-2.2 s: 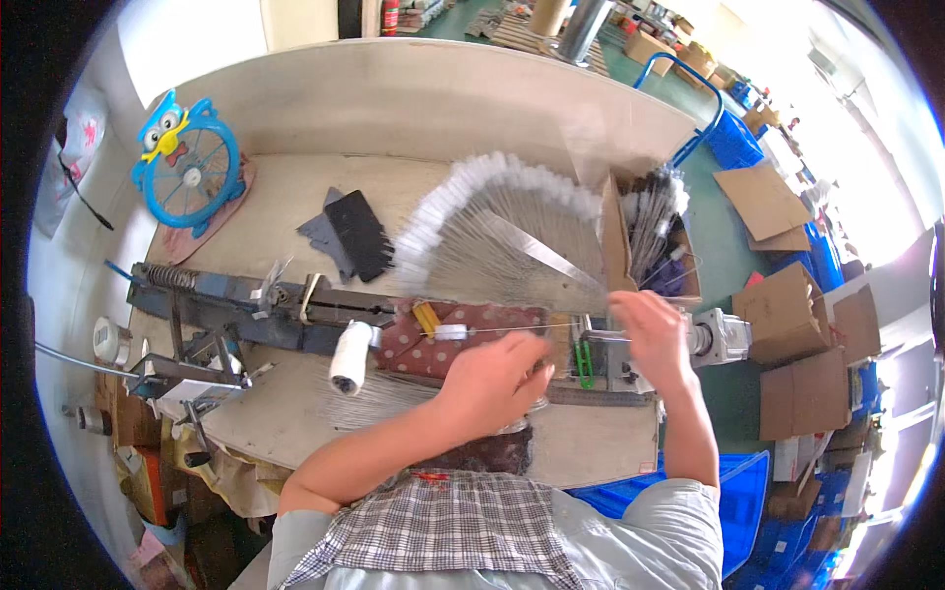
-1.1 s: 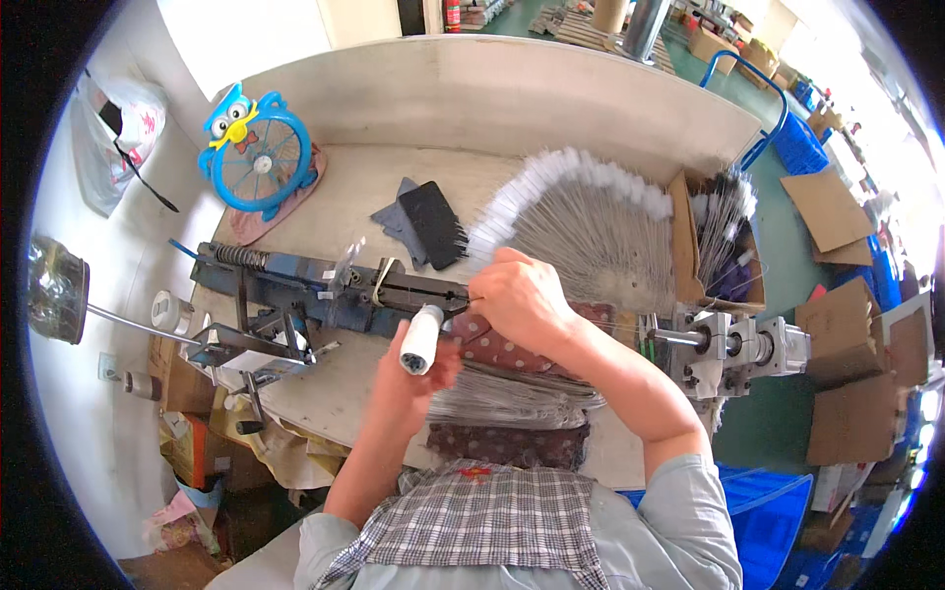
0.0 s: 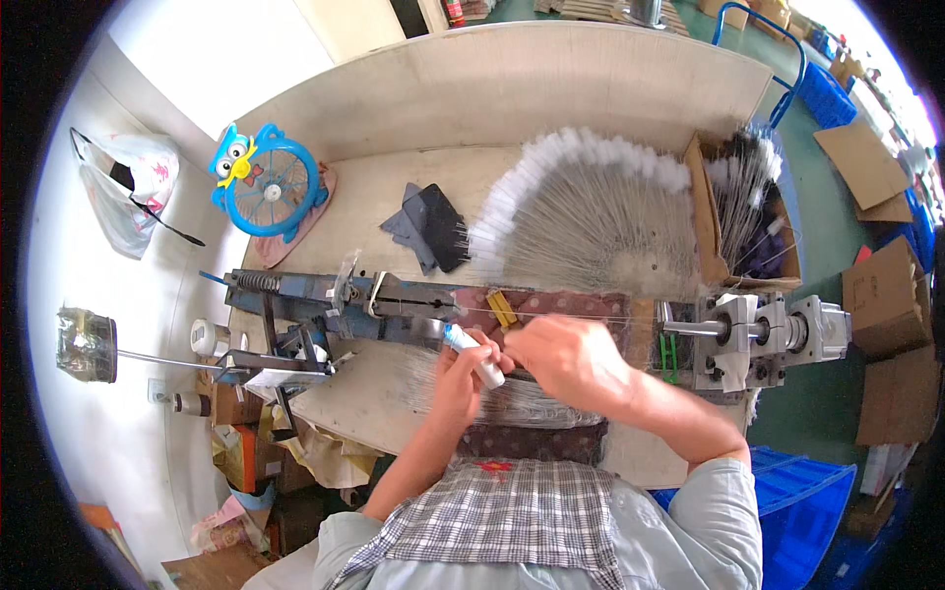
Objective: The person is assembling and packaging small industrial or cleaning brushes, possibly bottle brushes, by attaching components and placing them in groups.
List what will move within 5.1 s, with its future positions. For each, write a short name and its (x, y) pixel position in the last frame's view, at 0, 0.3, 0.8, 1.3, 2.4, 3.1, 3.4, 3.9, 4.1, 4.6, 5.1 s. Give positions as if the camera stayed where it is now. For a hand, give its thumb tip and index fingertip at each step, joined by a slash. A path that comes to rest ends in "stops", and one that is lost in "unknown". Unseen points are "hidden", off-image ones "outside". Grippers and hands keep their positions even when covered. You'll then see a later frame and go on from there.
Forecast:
white clamp lever handle: (472, 355) (457, 344) (477, 354) stops
small yellow hand tool: (502, 308) (497, 306) (516, 330) (527, 326) (503, 294) (499, 315) (502, 302) (491, 299) (492, 298) hidden hidden
tuft of white bristles: hidden hidden (329, 369) (361, 364) (474, 308) (462, 314) stops
left hand: (485, 346)/(485, 343) (486, 349)/(476, 352) (337, 370)/(352, 370) (374, 372)/(379, 375) (490, 316)/(501, 319) (459, 315)/(489, 313) (478, 320)/(483, 313) (484, 317)/(488, 310) (481, 317)/(487, 307) (464, 317)/(485, 307) (482, 317)/(490, 307)
right hand: (524, 360)/(517, 348) (507, 320)/(505, 304) (524, 337)/(526, 321) (550, 328)/(538, 310) (507, 301)/(510, 291) (487, 322)/(486, 297) (500, 326)/(488, 307) (514, 327)/(504, 304) (516, 326)/(505, 306) (497, 326)/(487, 300) (503, 324)/(497, 300)

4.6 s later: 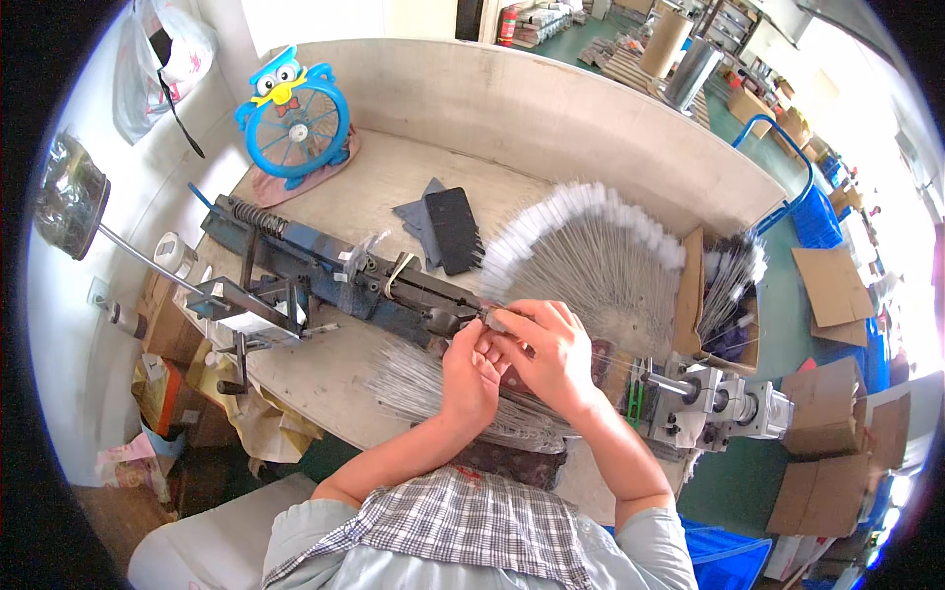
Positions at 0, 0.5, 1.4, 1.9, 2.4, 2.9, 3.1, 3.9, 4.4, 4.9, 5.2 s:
white clamp lever handle: (469, 362) (469, 362) (469, 362) (469, 362) (469, 362) (469, 362) (469, 362) (469, 362) (469, 362) (469, 362) (436, 350)
small yellow hand tool: hidden hidden (514, 314) (520, 323) (497, 333) stops
wire-stem brush: (598, 354) (598, 354) (598, 354) (598, 354) (598, 354) (598, 354) (598, 354) (598, 354) (616, 370) hidden hidden
wire-stem brush: hidden hidden hidden hidden hidden hidden hidden hidden (671, 286) (561, 343) (588, 350)
tuft of white bristles: (492, 320) (494, 320) (506, 321) (508, 331) (520, 326) (520, 326) (520, 326) (520, 326) hidden hidden hidden
left hand: (472, 324)/(494, 320) (489, 328)/(498, 321) (501, 329)/(504, 320) (466, 322)/(495, 319) (391, 353)/(405, 343) (208, 362)/(224, 363) (268, 370)/(281, 366) (413, 350)/(451, 387) (603, 392)/(613, 368) (553, 382)/(553, 371) (441, 349)/(465, 372)
right hand: (504, 340)/(504, 314) (510, 340)/(514, 317) (533, 351)/(544, 322) (543, 356)/(545, 347) (536, 393)/(537, 382) (542, 409)/(548, 408) (550, 405)/(555, 404) (655, 395)/(646, 374) (683, 336)/(685, 323) (582, 359)/(585, 353) (488, 322)/(494, 318)

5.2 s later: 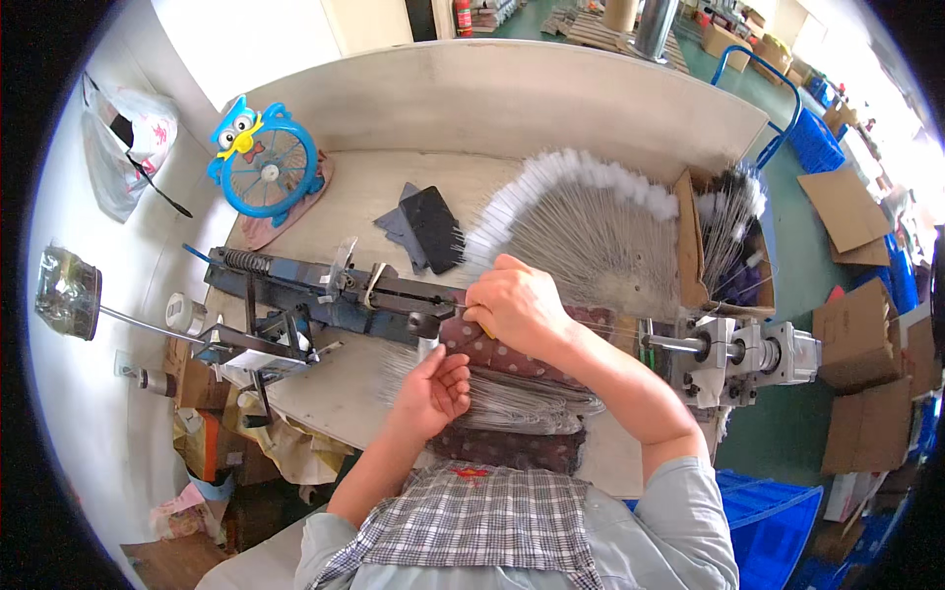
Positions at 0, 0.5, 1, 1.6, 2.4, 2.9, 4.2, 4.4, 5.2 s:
white clamp lever handle: (428, 350) (458, 355) (449, 346) (452, 353) stops
small yellow hand tool: (485, 322) (485, 322) (487, 329) (490, 337) (545, 324) (489, 295) (486, 303) (482, 301) hidden
wire-stem brush: (576, 323) (577, 324) (600, 328) stops
tuft of white bristles: hidden hidden hidden (310, 357) (519, 321) (480, 306) (469, 310) (461, 313) (457, 312)
left hand: (437, 347)/(465, 366) (480, 353)/(465, 369) (477, 361)/(460, 362) (312, 355)/(328, 359) (519, 325)/(527, 323) (478, 319)/(486, 321) (482, 316)/(485, 316) stops
right hand: (471, 313)/(476, 308) (468, 314)/(477, 307) (487, 344)/(480, 325) (502, 345)/(495, 330) (560, 329)/(557, 315) (508, 293)/(514, 288) (513, 329)/(507, 308) (504, 330)/(496, 310) (502, 327)/(496, 306)

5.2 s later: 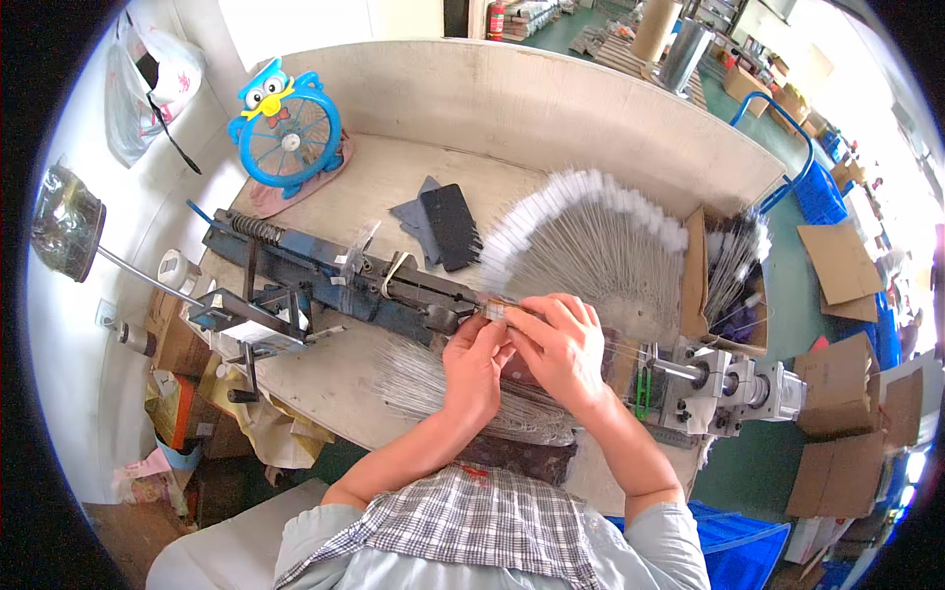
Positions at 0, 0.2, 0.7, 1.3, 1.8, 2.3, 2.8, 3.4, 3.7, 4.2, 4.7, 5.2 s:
white clamp lever handle: (475, 353) (475, 353) (475, 353) (475, 353) (475, 353) (475, 353) (475, 353) (475, 353) (467, 320) (430, 328) stops
small yellow hand tool: hidden hidden hidden (502, 304) (514, 308) (514, 330) (507, 319) stops
wire-stem brush: hidden hidden hidden hidden hidden hidden hidden hidden hidden (627, 280) (628, 335) (592, 338)
tuft of white bristles: (495, 313) (499, 311) (503, 316) (500, 312) (502, 318) (539, 320) (539, 320) (539, 320) (539, 320) (539, 320) hidden hidden
black crank handle: (242, 395) (242, 395) (242, 395) (242, 395) (242, 395) (242, 395) (221, 376) (246, 393) stops
left hand: (498, 323)/(503, 316) (495, 321)/(502, 313) (483, 319)/(494, 320) (500, 322)/(502, 319) (457, 312)/(498, 307) (454, 328)/(489, 324) (211, 366)/(221, 368) (414, 357)/(426, 351) (470, 329)/(493, 354) (555, 424)/(561, 426) (582, 305)/(592, 287) (444, 364)/(451, 364)
right hand: (520, 333)/(518, 312) (519, 332)/(516, 310) (512, 331)/(512, 302) (522, 333)/(520, 314) (541, 339)/(544, 325) (546, 348)/(549, 339) (553, 409)/(556, 405) (567, 402)/(567, 402) (575, 401)/(571, 387) (712, 347)/(707, 326) (635, 348)/(635, 340) (493, 321)/(498, 317)

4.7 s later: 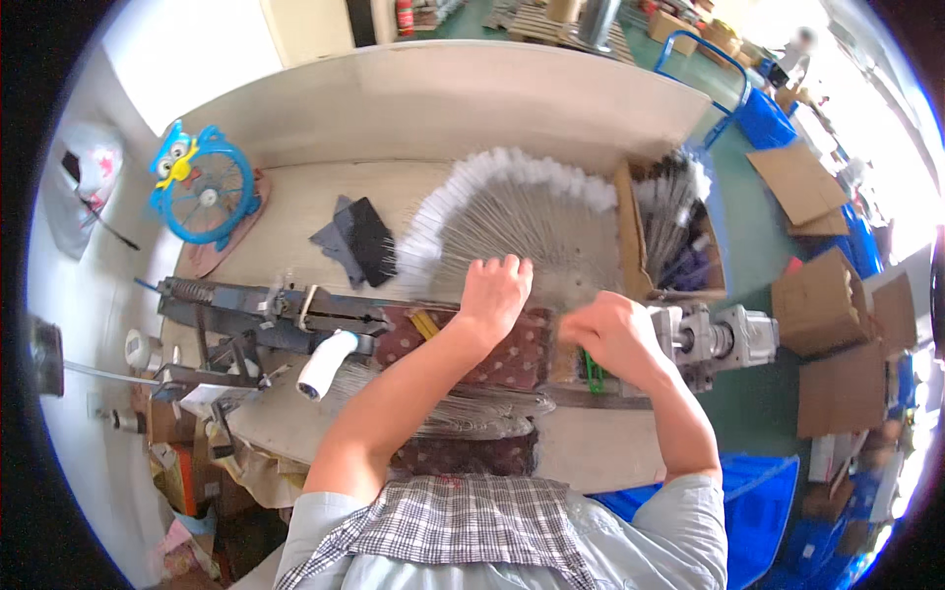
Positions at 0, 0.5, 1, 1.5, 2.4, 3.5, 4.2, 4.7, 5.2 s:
white clamp lever handle: (325, 364) (325, 364) (401, 367) (390, 357) (402, 363) hidden hidden hidden hidden
small yellow hand tool: (424, 324) (424, 322) (425, 319) (425, 317) (443, 366) (430, 311) (438, 325) (427, 314) (425, 313)
wire-stem brush: (558, 313) (506, 326) (488, 334) stops
tuft of white bristles: hidden hidden hidden hidden (277, 376) (398, 322) (390, 323) (386, 325) (382, 327)
left hand: (515, 288)/(521, 268) (385, 379)/(393, 377) (423, 362)/(407, 380) (420, 365)/(409, 360) (294, 380)/(301, 384) (419, 327)/(434, 332) (410, 325)/(428, 319) stops
right hand: (570, 324)/(568, 316) (417, 329)/(422, 323) (413, 326)/(421, 320) (430, 331)/(435, 310) (468, 368)/(452, 348) (440, 312)/(442, 302) (435, 332)/(434, 306) (432, 338)/(426, 320) (431, 338)/(421, 313)

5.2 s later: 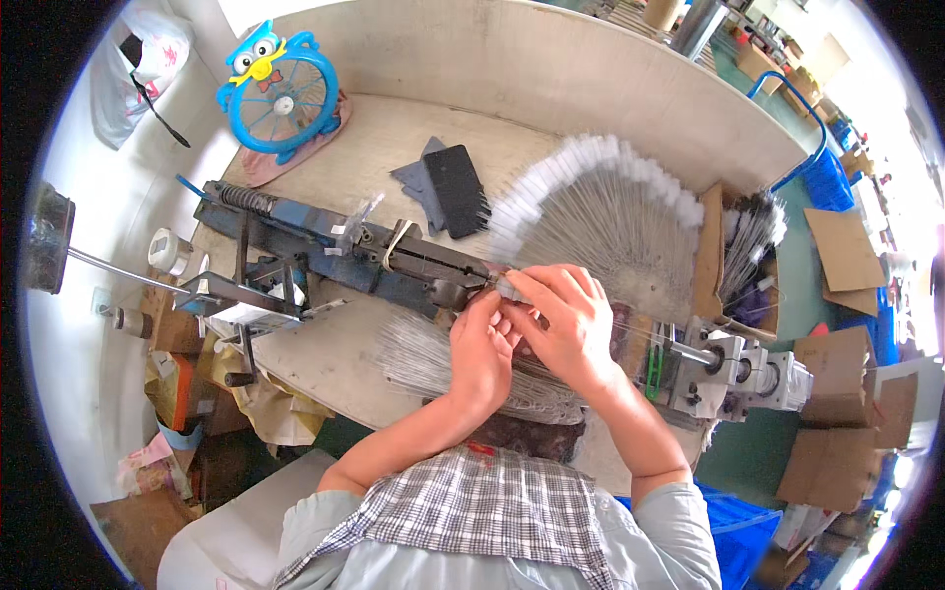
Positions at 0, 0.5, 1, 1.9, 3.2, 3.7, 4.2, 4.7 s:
white clamp lever handle: hidden hidden hidden hidden (482, 334) (424, 313) stops
small yellow hand tool: (518, 281) (516, 280) (513, 279) hidden (507, 297) (507, 297) (507, 297) hidden
wire-stem brush: (617, 326) (617, 326) (617, 326) (617, 326) (617, 326) (617, 326) (579, 332) hidden
folded metal wire: hidden hidden hidden hidden hidden hidden (628, 208) (624, 324)
tuft of white bristles: (508, 289) (517, 290) (514, 290) (593, 320) (559, 314) (559, 314) (530, 327) hidden
left hand: (491, 294)/(508, 290) (508, 297)/(513, 289) (506, 297)/(509, 291) (461, 293)/(483, 290) (490, 327)/(491, 322) (449, 347)/(480, 383) (608, 333)/(606, 330) (520, 363)/(511, 353)
right hand: (517, 308)/(517, 280) (537, 313)/(534, 290) (533, 313)/(535, 290) (509, 341)/(523, 324) (586, 384)/(584, 376) (702, 360)/(694, 336) (675, 313)/(671, 292) (522, 307)/(522, 298)

